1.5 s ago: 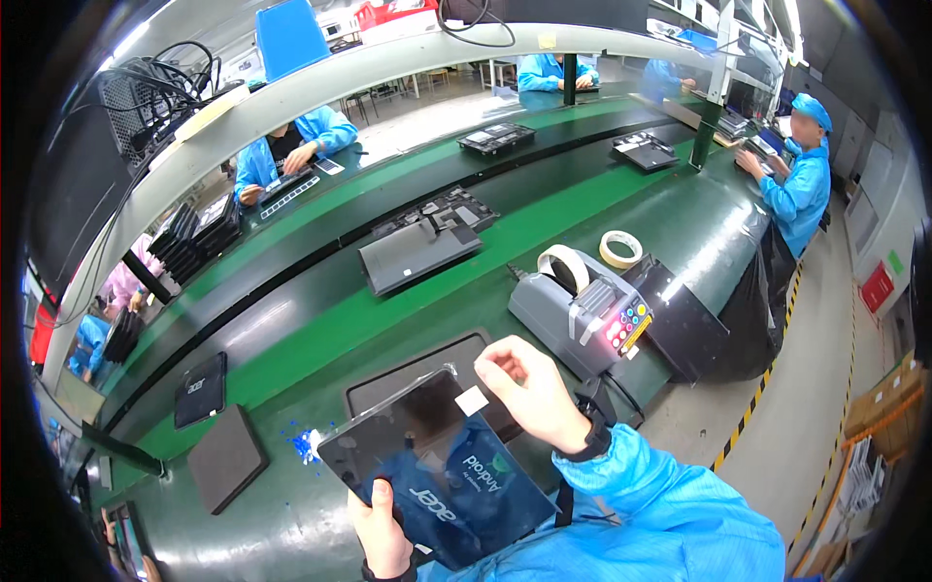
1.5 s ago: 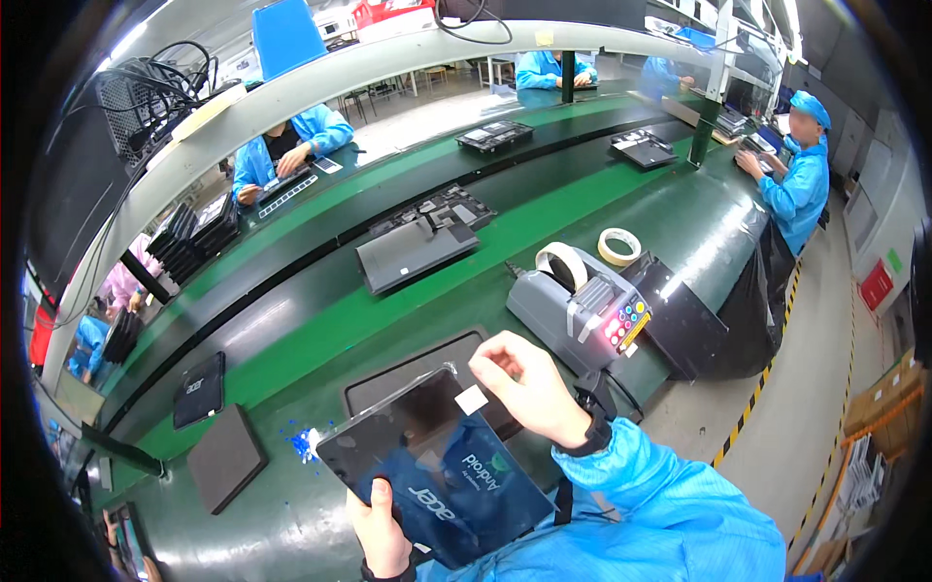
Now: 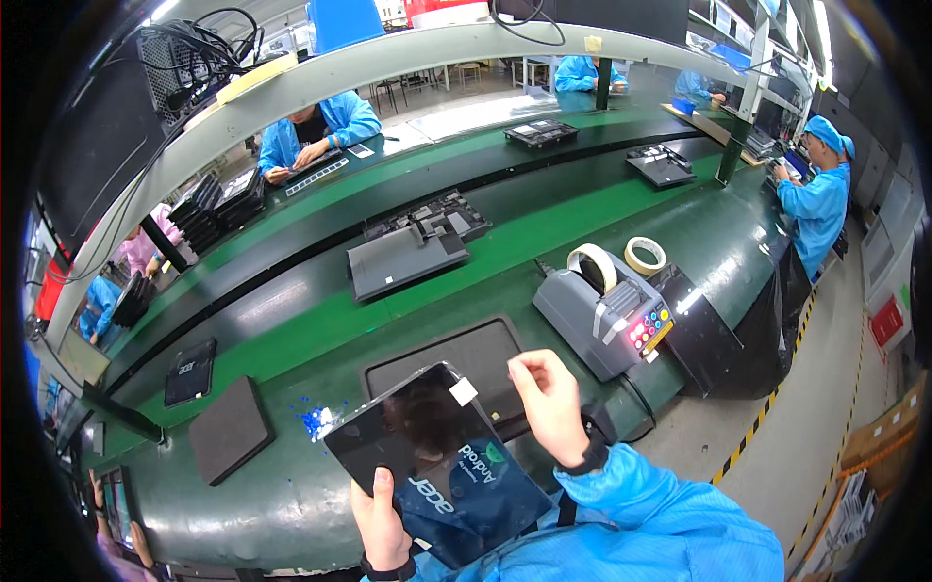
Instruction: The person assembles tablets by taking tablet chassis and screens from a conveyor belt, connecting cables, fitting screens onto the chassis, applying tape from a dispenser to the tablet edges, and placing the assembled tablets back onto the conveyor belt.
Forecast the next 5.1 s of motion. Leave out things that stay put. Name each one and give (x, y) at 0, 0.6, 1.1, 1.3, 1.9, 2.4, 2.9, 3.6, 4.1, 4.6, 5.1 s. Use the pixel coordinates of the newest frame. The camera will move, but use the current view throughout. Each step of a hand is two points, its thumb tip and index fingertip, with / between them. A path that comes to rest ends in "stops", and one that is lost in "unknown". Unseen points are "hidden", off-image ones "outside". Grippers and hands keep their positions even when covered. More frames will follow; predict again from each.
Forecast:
black Acer tablet: (437, 466) (423, 464) (378, 244) (463, 204) (453, 250) stops
tablet screen with silver back: (405, 259) (405, 259) (405, 259) (405, 259) (405, 259) (375, 290) (353, 273) (450, 453) (449, 473) (438, 479) (437, 480)
tablet chassis with exposed circuits: (434, 218) (434, 218) (434, 218) (434, 218) (344, 246) (358, 247) (368, 232) (454, 374) stops
left hand: (382, 469)/(380, 450) (373, 462)/(371, 443) (308, 391)/(322, 392) (328, 404)/(340, 407) (354, 403)/(367, 407) (358, 400)/(369, 405) (331, 400)/(348, 401) (365, 486)/(375, 472) (381, 498)/(386, 495) (379, 434)/(381, 433) (390, 443)/(378, 451)
right hand: (512, 366)/(513, 365) (454, 420)/(446, 408) (505, 235)/(492, 246) (515, 206)/(531, 209) (437, 233)/(458, 232) (422, 223)/(435, 243) (430, 216)/(426, 237) (539, 347)/(559, 342) (516, 447)/(513, 445) (510, 443)/(501, 446) (509, 444)/(501, 447)

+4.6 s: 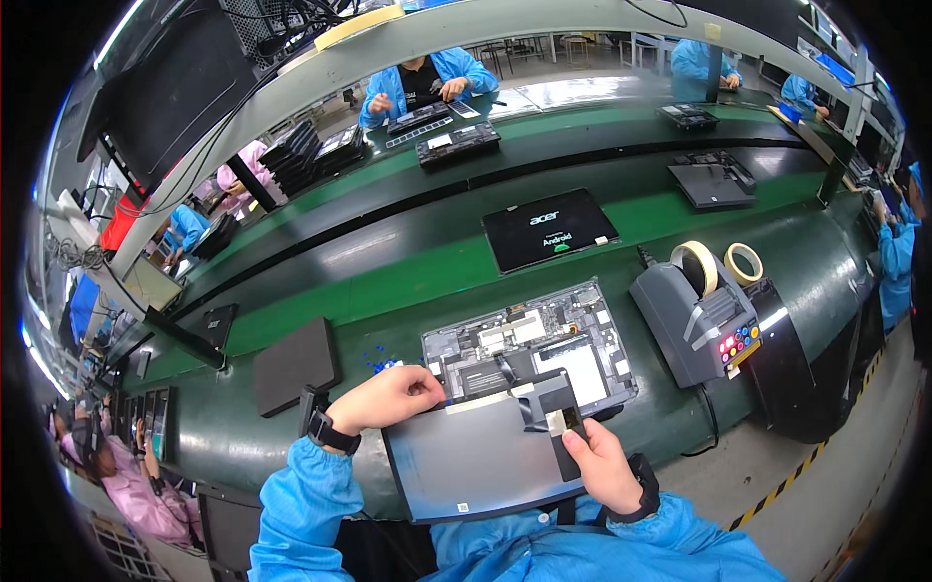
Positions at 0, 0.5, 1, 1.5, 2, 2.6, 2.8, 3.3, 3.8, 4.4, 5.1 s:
tablet screen with silver back: (485, 453) (483, 453) (493, 447) (489, 443) (447, 461) (499, 318) (526, 356) (526, 360) (527, 358) (526, 363) (523, 352)
left hand: (437, 396)/(439, 395) (446, 408)/(432, 413) (460, 411)/(450, 404) (386, 352)/(383, 354) (332, 360)/(348, 358) (497, 289)/(493, 316) (515, 316)/(488, 315) (429, 385)/(431, 405) (453, 402)/(442, 411) (453, 400)/(441, 415) (452, 379)/(435, 409)
right hand: (568, 433)/(558, 433) (567, 434)/(558, 435) (566, 433)/(556, 431) (572, 431)/(561, 427) (552, 426)/(531, 430) (675, 311)/(618, 330) (625, 314)/(604, 331) (609, 327)/(617, 324) (610, 333)/(629, 326) (609, 336)/(634, 329) (605, 316)/(633, 311)

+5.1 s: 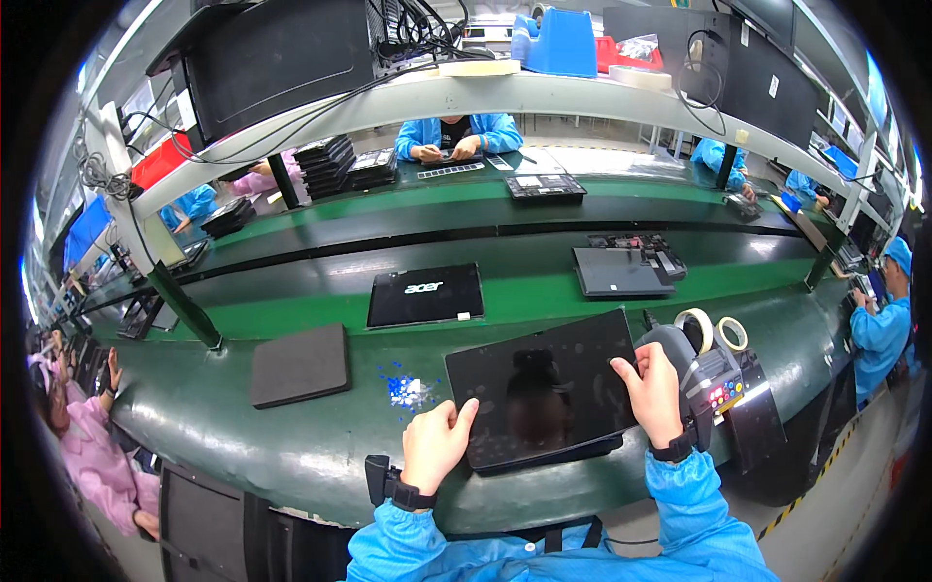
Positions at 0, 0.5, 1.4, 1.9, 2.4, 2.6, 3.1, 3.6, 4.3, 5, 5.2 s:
tablet screen with silver back: (542, 387) (550, 394) (561, 402) (551, 418) (513, 412) (525, 423) (536, 455) (522, 456) (538, 396) (534, 427) (519, 441)
left hand: (474, 403)/(451, 431) (479, 397)/(458, 425) (476, 376)/(478, 360) (460, 395)/(454, 372) (428, 410)/(424, 392) (454, 416)/(449, 401) (500, 414)/(496, 399) (497, 422)/(489, 406) (457, 411)/(453, 401) (505, 424)/(510, 401) (518, 395)/(520, 384)
right hand: (615, 364)/(639, 362) (617, 368)/(641, 367) (657, 376)/(659, 366) (646, 388)/(640, 391) (721, 416)/(711, 425) (769, 410)/(762, 417) (566, 369)/(585, 350) (548, 413)/(551, 398) (592, 425)/(578, 414) (628, 419)/(612, 416) (650, 413)/(643, 419)

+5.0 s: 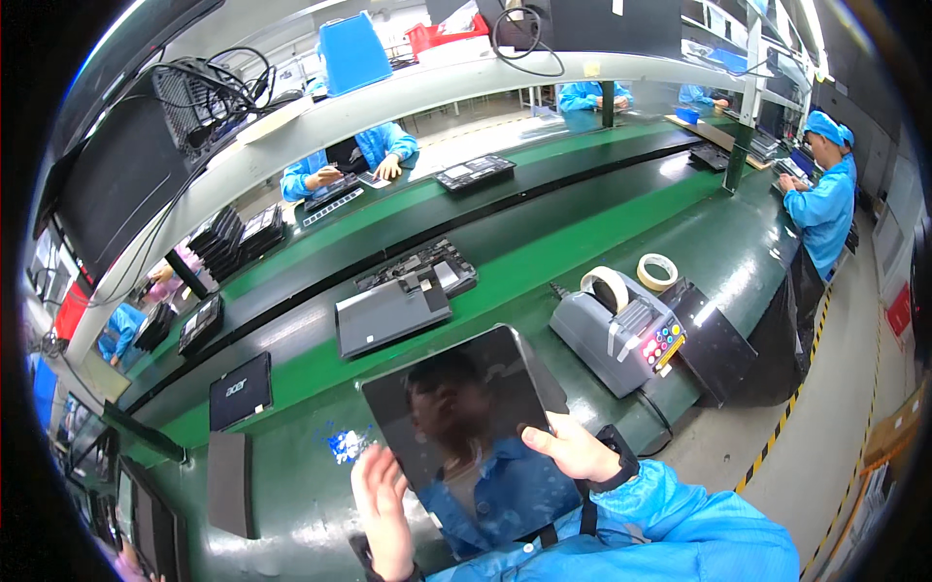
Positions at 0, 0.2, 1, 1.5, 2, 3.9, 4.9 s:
tablet screen with silver back: (469, 441) (460, 461) (484, 459) (478, 465) (466, 471) (366, 319) (366, 319)
tablet screen with silver back: (392, 313) (392, 313) (392, 313) (392, 313) (392, 313) (392, 313) (344, 364)
tablet chassis with exposed circuits: (425, 268) (425, 268) (425, 268) (425, 268) (425, 268) (336, 306) (417, 298)
stack of black foam pads: (542, 381) (542, 381) (542, 381) (542, 381) (542, 381) (542, 381) (427, 446)
left hand: (376, 481)/(382, 453) (384, 447)/(389, 431) (423, 454)/(409, 431) (419, 465)/(407, 440) (407, 477)/(398, 462) (315, 439)/(317, 432) (398, 432)/(417, 444)
right hand: (522, 432)/(510, 429) (549, 417)/(548, 422) (542, 383)/(553, 384) (523, 383)/(519, 393) (517, 412)/(519, 400) (359, 300)/(388, 298) (476, 289)/(468, 305)

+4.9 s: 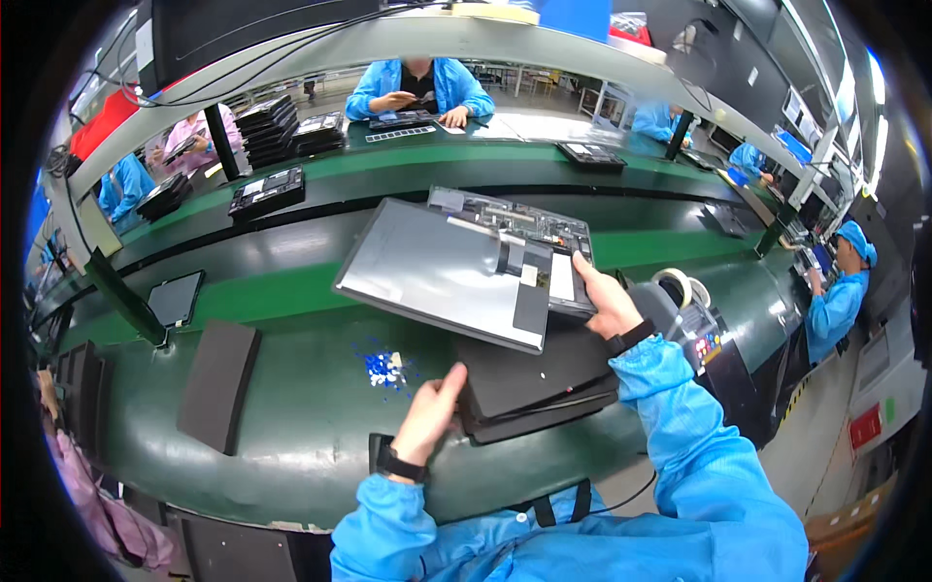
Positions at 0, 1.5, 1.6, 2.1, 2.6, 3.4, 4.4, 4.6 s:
tablet screen with silver back: (449, 274) (503, 310) (517, 324) (532, 427) (533, 440) (530, 423) (535, 418) (525, 424)
tablet chassis with exposed circuits: (527, 237) (560, 263) (566, 275) (532, 362) (537, 373) stops
stack of black foam pads: (533, 381) (195, 369) (200, 360) (197, 368) stops
left hand: (461, 367)/(460, 388) (165, 398)/(183, 392) (174, 399)/(186, 398) (411, 425)/(414, 431) (433, 454)/(442, 457) (463, 392)/(449, 401) (467, 389)/(464, 384) (392, 362)/(386, 363)
right hand: (575, 251)/(557, 264) (613, 296)/(589, 301) (617, 312)/(592, 317) (596, 366)/(592, 370) (590, 438)/(586, 445) (572, 425)/(559, 432) stops

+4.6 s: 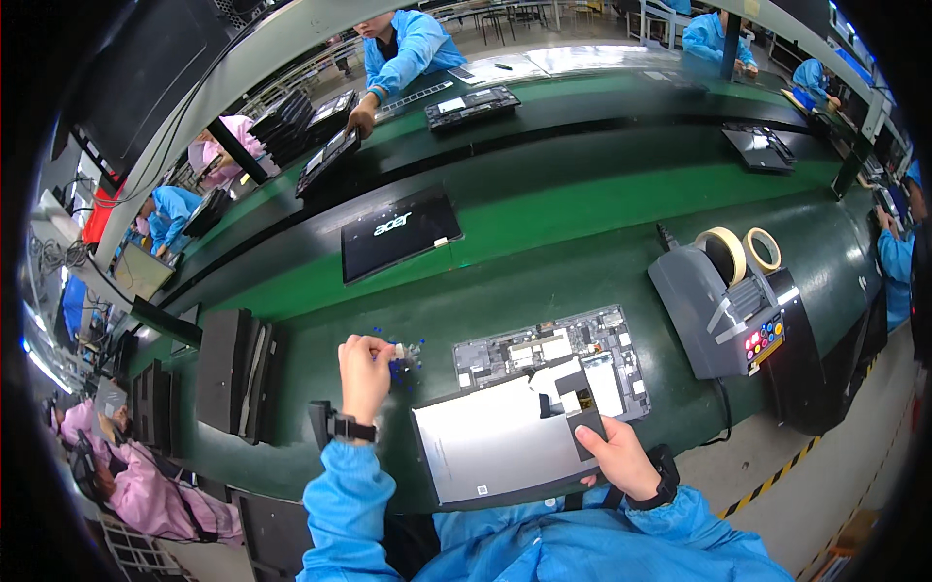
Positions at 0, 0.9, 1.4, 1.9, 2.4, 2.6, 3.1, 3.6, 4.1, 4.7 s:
tablet screen with silver back: (507, 435) (531, 347) (544, 379) (544, 346) (556, 329) (571, 358) (550, 373) (546, 376) (547, 383) (551, 393)
tablet chassis with exposed circuits: (553, 358) (553, 358) (553, 358) (553, 358) (550, 404) (538, 409) hidden hidden hidden hidden
left hand: (396, 354)/(391, 355) (504, 311)/(506, 339) (430, 325)/(425, 327) (436, 419)/(443, 421) (511, 388)/(514, 371) (475, 439)/(474, 424) (480, 427)/(466, 423) (478, 428)/(466, 426) (486, 398)/(467, 420) (478, 424)/(461, 429)
right hand: (581, 432)/(571, 436) (621, 389)/(585, 403) (620, 360)/(629, 360) (639, 333)/(636, 359) (646, 327)/(646, 347) (653, 324)/(645, 332) (639, 344)/(636, 346) (632, 349)/(644, 343) (624, 349)/(650, 354) (639, 360)/(640, 351)

